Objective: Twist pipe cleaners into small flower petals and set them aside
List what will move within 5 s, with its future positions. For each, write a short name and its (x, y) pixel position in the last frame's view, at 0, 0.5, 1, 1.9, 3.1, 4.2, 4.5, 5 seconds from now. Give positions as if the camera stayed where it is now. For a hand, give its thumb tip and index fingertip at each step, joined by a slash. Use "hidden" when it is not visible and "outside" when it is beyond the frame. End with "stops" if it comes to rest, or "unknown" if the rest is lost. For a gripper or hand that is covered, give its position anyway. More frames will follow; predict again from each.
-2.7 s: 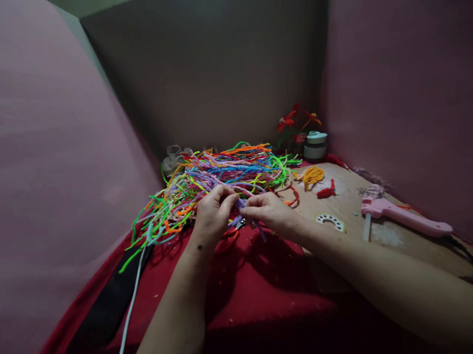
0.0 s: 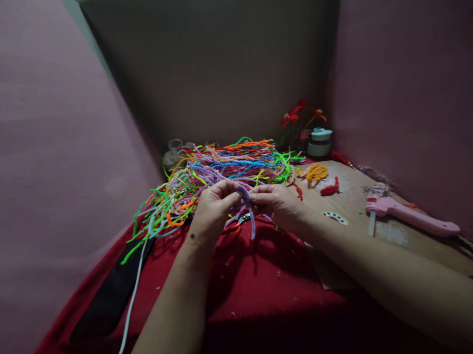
purple pipe cleaner petal: (245, 195) (246, 195) (245, 195) (247, 195) (248, 198) stops
right hand: (249, 198)/(249, 200) (248, 197)/(249, 202) (248, 197)/(249, 201) (248, 198)/(250, 202) (248, 200)/(249, 204) (244, 207)/(254, 212) (247, 208)/(254, 211) (245, 203)/(254, 206)

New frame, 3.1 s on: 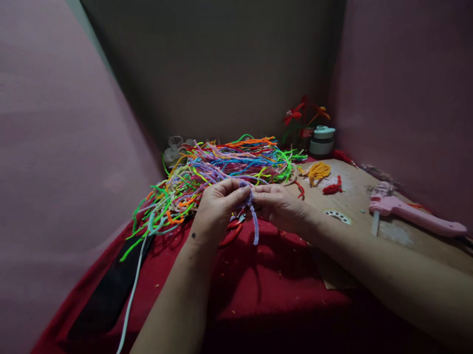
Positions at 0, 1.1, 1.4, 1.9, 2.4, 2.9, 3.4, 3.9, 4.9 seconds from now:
purple pipe cleaner petal: (250, 196) (252, 200) (252, 201) (251, 199) (261, 185) (251, 198) (249, 200) (253, 192) (266, 183)
left hand: (252, 190)/(250, 194) (250, 189)/(252, 192) (253, 192)/(253, 193) (253, 192)/(252, 195) (250, 193)/(247, 197) (247, 188)/(248, 187) (244, 187)/(243, 192) (255, 198)/(248, 204) (266, 202)/(262, 206)
right hand: (250, 197)/(251, 201) (245, 204)/(256, 210) (248, 206)/(256, 209) (247, 200)/(255, 204) (254, 188)/(261, 196) (249, 207)/(257, 211) (247, 207)/(257, 212) (254, 186)/(255, 199) (258, 184)/(263, 191)

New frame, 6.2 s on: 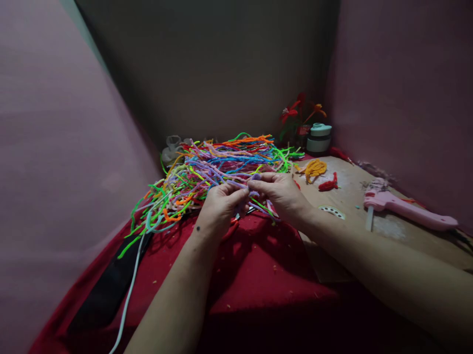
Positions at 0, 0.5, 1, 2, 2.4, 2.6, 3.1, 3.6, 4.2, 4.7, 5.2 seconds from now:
purple pipe cleaner petal: (252, 183) (249, 190) (249, 189) (249, 188) (251, 184) (252, 182) (254, 183) (251, 185) (250, 182) (258, 182) (246, 176)
left hand: (252, 192)/(248, 195) (250, 194)/(246, 200) (249, 194)/(241, 203) (252, 191)/(250, 198) (250, 192)/(245, 193) (252, 193)/(246, 190) (251, 193)/(252, 193) (247, 194)/(242, 204) (240, 182)/(249, 187) (247, 196)/(250, 201) (252, 190)/(258, 201)

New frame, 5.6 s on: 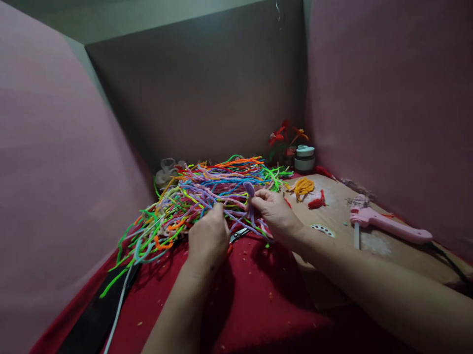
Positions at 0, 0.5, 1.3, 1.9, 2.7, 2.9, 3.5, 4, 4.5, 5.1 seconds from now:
purple pipe cleaner petal: (251, 193) (228, 207) (238, 209) (220, 196) (307, 197) stops
long purple pipe cleaner: hidden hidden hidden (238, 226) (238, 226) (238, 226) (235, 231) (249, 196) (239, 202) (241, 200)
left hand: (229, 215)/(230, 211) (234, 205)/(233, 215) (244, 214)/(241, 224) (230, 205)/(227, 211) (294, 183)/(294, 187) (263, 191)/(263, 193) (224, 212)/(229, 204) (227, 208)/(221, 185) (230, 201)/(233, 208) (236, 204)/(234, 216)
right hand: (250, 202)/(251, 204) (235, 221)/(238, 223) (238, 216)/(235, 206) (242, 204)/(242, 215) (235, 299)/(235, 295) (231, 273)/(242, 278) (233, 231)/(240, 245) (246, 195)/(238, 198) (244, 200)/(240, 199) (243, 200)/(243, 205)

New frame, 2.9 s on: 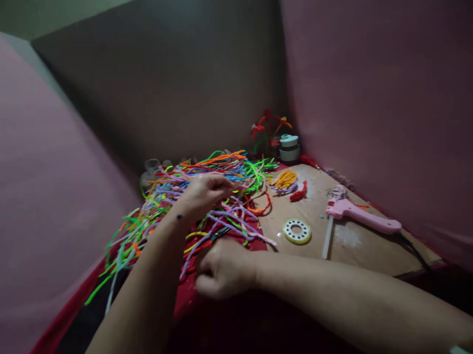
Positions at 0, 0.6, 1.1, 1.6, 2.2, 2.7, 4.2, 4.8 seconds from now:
long purple pipe cleaner: (229, 226) (207, 237) (215, 203) (208, 208) (210, 207) (204, 215) (198, 215) (221, 221)
left hand: (233, 194)/(235, 196) (197, 218)/(204, 208) (194, 216)/(183, 194) (197, 208)/(204, 214) (203, 211)/(204, 222) (197, 209)/(207, 209) (175, 204)/(180, 202) (196, 212)/(196, 202)
right hand: (199, 281)/(211, 284) (204, 238)/(213, 250) (209, 203)/(205, 205) (209, 208)/(209, 206) (209, 207)/(212, 210) (208, 210)/(207, 211) (203, 231)/(208, 234) (201, 221)/(210, 220)

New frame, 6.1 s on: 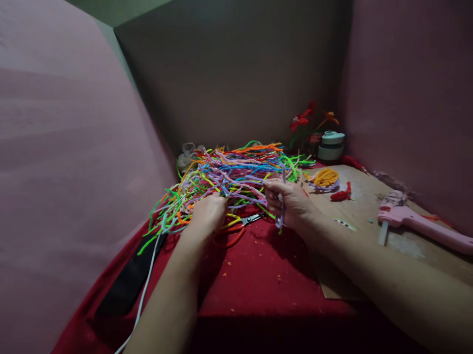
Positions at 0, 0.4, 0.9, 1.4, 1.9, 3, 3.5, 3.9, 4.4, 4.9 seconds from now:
red-handled pliers: (242, 222) (242, 223) (221, 220) (231, 208) (230, 208) (235, 209) (239, 210) (240, 211) stops
left hand: (224, 211)/(224, 213) (231, 223)/(233, 223) (209, 228)/(210, 230) (218, 222)/(222, 221) (217, 222)/(221, 221) (220, 222)/(224, 223) (224, 224)/(228, 225) (225, 224)/(229, 226) (227, 226)/(231, 226) (229, 226)/(232, 228)
right hand: (265, 184)/(273, 188) (265, 187)/(273, 191) (265, 188)/(271, 191) (262, 190)/(265, 189) (261, 188)/(265, 189) (257, 193)/(261, 195) (258, 196)/(264, 197) (258, 198)/(266, 200) stops

